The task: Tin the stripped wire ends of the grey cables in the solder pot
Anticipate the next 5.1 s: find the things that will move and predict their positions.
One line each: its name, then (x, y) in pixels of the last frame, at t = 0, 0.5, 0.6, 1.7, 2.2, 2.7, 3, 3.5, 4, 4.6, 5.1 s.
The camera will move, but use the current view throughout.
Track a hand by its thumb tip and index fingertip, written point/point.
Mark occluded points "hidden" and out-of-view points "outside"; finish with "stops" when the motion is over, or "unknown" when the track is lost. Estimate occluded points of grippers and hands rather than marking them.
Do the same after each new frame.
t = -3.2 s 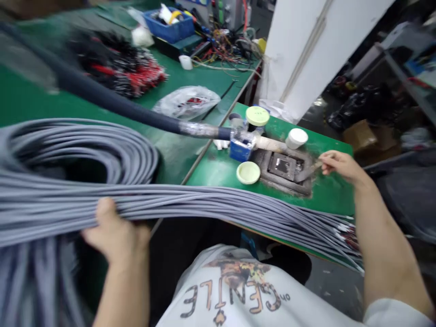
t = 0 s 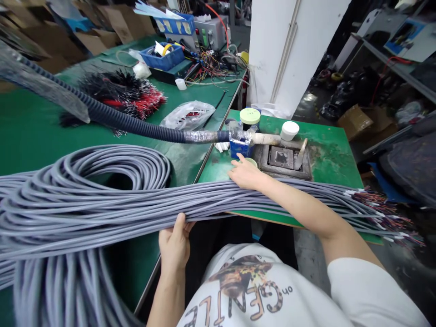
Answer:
bundle of grey cables: (194, 202) (201, 202) (204, 202) (214, 200) (201, 193) (193, 199) stops
single grey cable: hidden hidden hidden (275, 237) (275, 219) (284, 259) (260, 264) (210, 246) (203, 245) (208, 250) (213, 239)
left hand: (184, 213)/(183, 206) (192, 214)/(189, 207) (196, 215)/(190, 208) (222, 228)/(228, 231) (190, 199)/(206, 206) (251, 253)/(260, 251) (262, 208)/(266, 202) (282, 214)/(276, 214) (276, 206)/(266, 206) (276, 216)/(274, 216) (271, 205)/(268, 210)
right hand: (234, 176)/(235, 178) (250, 178)/(242, 176) (267, 186)/(257, 181) unknown

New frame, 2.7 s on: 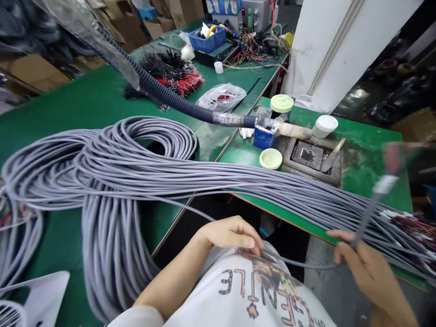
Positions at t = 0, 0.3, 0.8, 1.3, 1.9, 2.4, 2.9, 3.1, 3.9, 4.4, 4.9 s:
single grey cable: (290, 262) (262, 257) (218, 223) (212, 220) (215, 225) (222, 218) (212, 212) (241, 227) (250, 229) (259, 233) (260, 235)
left hand: (255, 243)/(265, 245) (276, 202)/(282, 197) (298, 214)/(290, 213) (293, 203)/(281, 202) (290, 215)/(288, 214) (288, 201)/(283, 205) (254, 180)/(257, 185) (252, 177)/(254, 178) (256, 178)/(258, 169) (260, 168)/(257, 148) (259, 171)/(258, 150)
right hand: (334, 246)/(323, 235) (302, 242)/(293, 237) (299, 223)/(293, 221) (291, 226)/(287, 223) (293, 211)/(280, 204) (292, 199)/(291, 206) (286, 172)/(292, 183) (280, 155)/(287, 164) (274, 153)/(279, 157) (317, 150)/(321, 156) (316, 153)/(318, 157)

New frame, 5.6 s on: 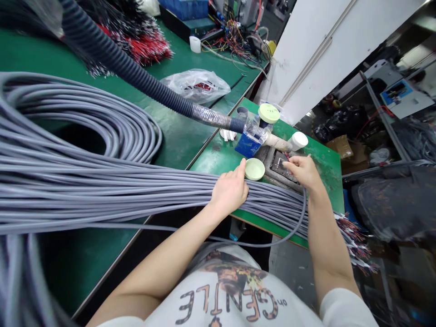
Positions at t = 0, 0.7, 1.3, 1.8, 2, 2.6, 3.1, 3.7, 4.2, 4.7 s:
single grey cable: (235, 243) (230, 245) (238, 246) (237, 246) (237, 246) (198, 246) (193, 250) (193, 252) (195, 252) (191, 246)
left hand: (244, 182)/(245, 160) (242, 182)/(242, 157) (242, 182)/(243, 158) (243, 181)/(243, 158) (247, 181)/(247, 164) (276, 209)/(278, 208) (281, 223)/(282, 228) (275, 227)/(274, 229) (275, 234)/(272, 245) (258, 206)/(262, 208)
right hand: (284, 163)/(288, 171) (256, 165)/(259, 169) (293, 164)/(294, 170) (291, 164)/(293, 170) (294, 168)/(295, 177) (281, 216)/(276, 205) (283, 225)/(278, 208) (283, 216)/(279, 216) (276, 217)/(271, 213) (279, 212)/(276, 204)

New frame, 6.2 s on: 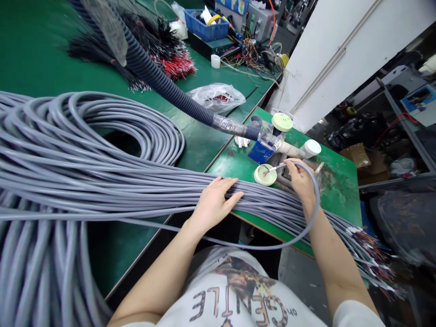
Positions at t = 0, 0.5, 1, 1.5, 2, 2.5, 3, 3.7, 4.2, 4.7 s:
single grey cable: (242, 246) (253, 235) (250, 232) (275, 250) (218, 262) (227, 268) (220, 268) (227, 266) (229, 265) (263, 271)
left hand: (242, 193)/(239, 180) (242, 194)/(238, 180) (242, 194)/(238, 180) (259, 206)/(261, 199) (288, 237)/(286, 240) (293, 248)/(292, 249) (282, 228)/(279, 227) (287, 232)/(280, 232) (288, 231)/(280, 231) (269, 207)/(270, 203)
right hand: (292, 162)/(286, 162) (334, 167)/(326, 168) (325, 169)/(319, 169) (329, 203)/(323, 195) (295, 249)/(289, 238) (288, 251)/(283, 249) (287, 251)/(284, 251) (285, 243)/(282, 234) (289, 232)/(285, 231) (315, 187)/(322, 196)

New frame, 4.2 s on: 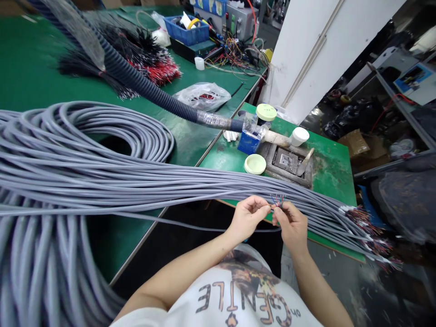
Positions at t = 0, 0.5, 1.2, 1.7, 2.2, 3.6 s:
single grey cable: (204, 230) (248, 243) (245, 235) (246, 232) (270, 264) (201, 228)
left hand: (272, 207)/(266, 210) (256, 190)/(256, 187) (252, 189)/(255, 183) (252, 189)/(255, 184) (258, 197)/(261, 195) (290, 220)/(291, 209)
right hand: (275, 210)/(272, 211) (301, 169)/(309, 177) (293, 163)/(299, 168) (300, 162)/(305, 172) (358, 258)/(356, 268) (300, 235)/(292, 225)

